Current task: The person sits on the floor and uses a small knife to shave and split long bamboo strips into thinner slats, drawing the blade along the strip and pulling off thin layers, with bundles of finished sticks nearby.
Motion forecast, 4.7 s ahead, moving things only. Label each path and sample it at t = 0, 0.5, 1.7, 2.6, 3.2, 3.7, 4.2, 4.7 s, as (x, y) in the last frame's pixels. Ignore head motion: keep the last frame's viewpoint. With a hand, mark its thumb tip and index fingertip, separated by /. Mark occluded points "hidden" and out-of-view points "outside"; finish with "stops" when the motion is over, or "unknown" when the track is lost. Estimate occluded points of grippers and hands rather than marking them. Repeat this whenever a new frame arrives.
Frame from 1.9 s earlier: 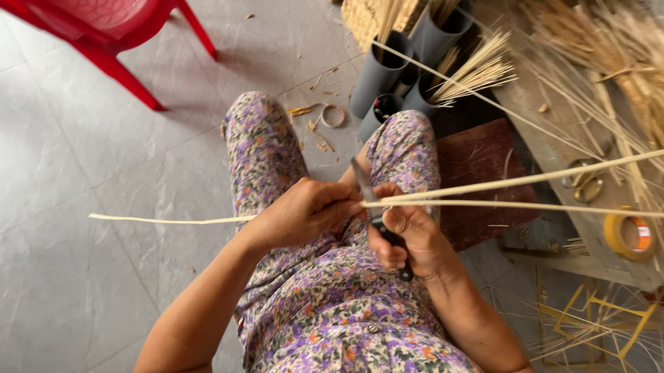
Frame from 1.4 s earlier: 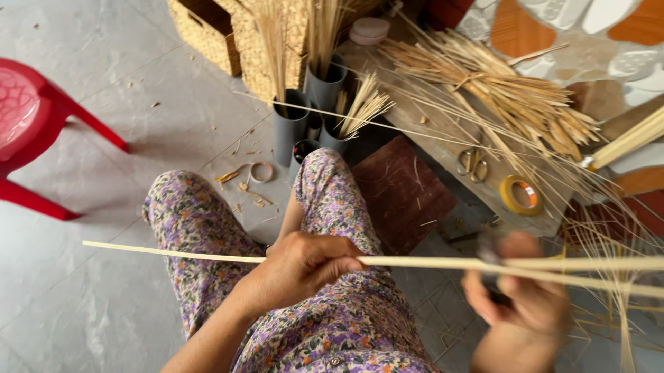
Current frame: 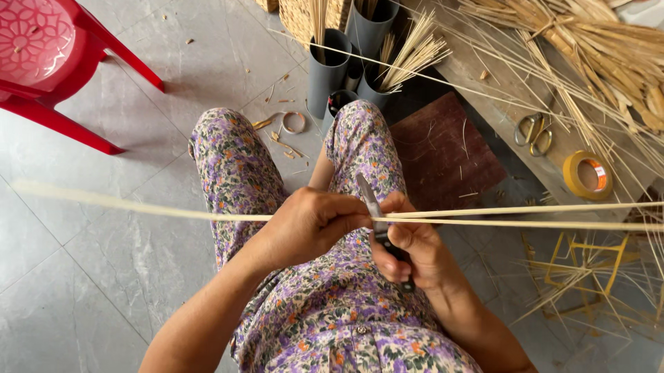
small black-handled knife: (381, 230) (377, 231) (373, 219) (366, 218) (373, 222) (388, 240) (381, 236) (389, 236)
long bamboo strip: (363, 218) (361, 217) (369, 204) (342, 199) (349, 205) (369, 228) (382, 229) (376, 229)
left hand: (365, 220)/(368, 215) (353, 220)/(360, 216) (355, 207)/(359, 204) (335, 202)/(332, 166) (329, 214)/(327, 192) (352, 235)/(348, 231) (356, 236)/(348, 235) (346, 238)/(346, 237)
right hand: (403, 226)/(383, 212) (398, 225)/(378, 212) (388, 217)/(370, 204) (381, 211)/(364, 202) (393, 219)/(369, 203) (409, 238)/(380, 226) (400, 236)/(380, 225) (408, 234)/(384, 227)

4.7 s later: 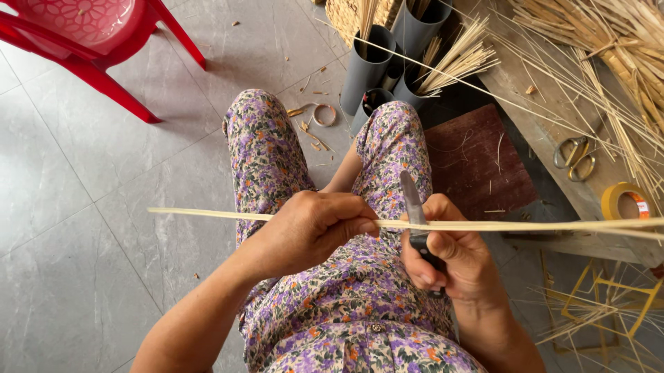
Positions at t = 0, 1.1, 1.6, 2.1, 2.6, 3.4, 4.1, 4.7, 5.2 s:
small black-handled knife: (419, 234) (391, 226) (387, 220) (388, 204) (396, 217) (374, 183) (323, 174) (304, 188) (345, 223)
long bamboo strip: (407, 225) (392, 185) (450, 158) (471, 130) (452, 155) (456, 137) (450, 167) (466, 196) (433, 153)
left hand: (376, 229)/(375, 228) (426, 200)/(418, 191) (453, 169)/(430, 170) (462, 146)/(444, 155) (508, 148)/(478, 167) (464, 143)/(460, 144) (518, 194)/(515, 174) (505, 217)/(515, 211) (410, 155)/(407, 149)
right hand: (439, 235)/(415, 224) (377, 194)/(379, 221) (379, 186)/(375, 211) (399, 184)/(384, 205) (394, 182)/(372, 194) (372, 163)/(362, 178) (339, 167)/(319, 156) (312, 183)/(294, 176) (336, 204)/(316, 211)

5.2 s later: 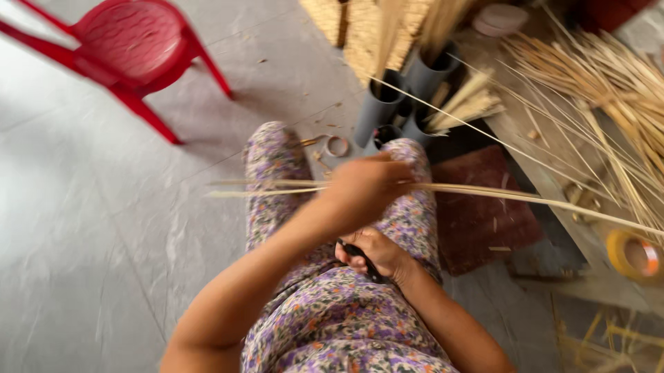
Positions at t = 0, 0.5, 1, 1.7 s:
small black-handled knife: (351, 250) (437, 243) (464, 242) (513, 283)
long bamboo strip: (436, 188) (487, 203) (498, 233) hidden
left hand: (414, 189)/(412, 183) (253, 224)/(256, 220) (209, 202)/(202, 203) unknown
right hand: (343, 230)/(324, 236) (433, 235)/(417, 223) (468, 229)/(456, 225) (518, 264)/(521, 268)

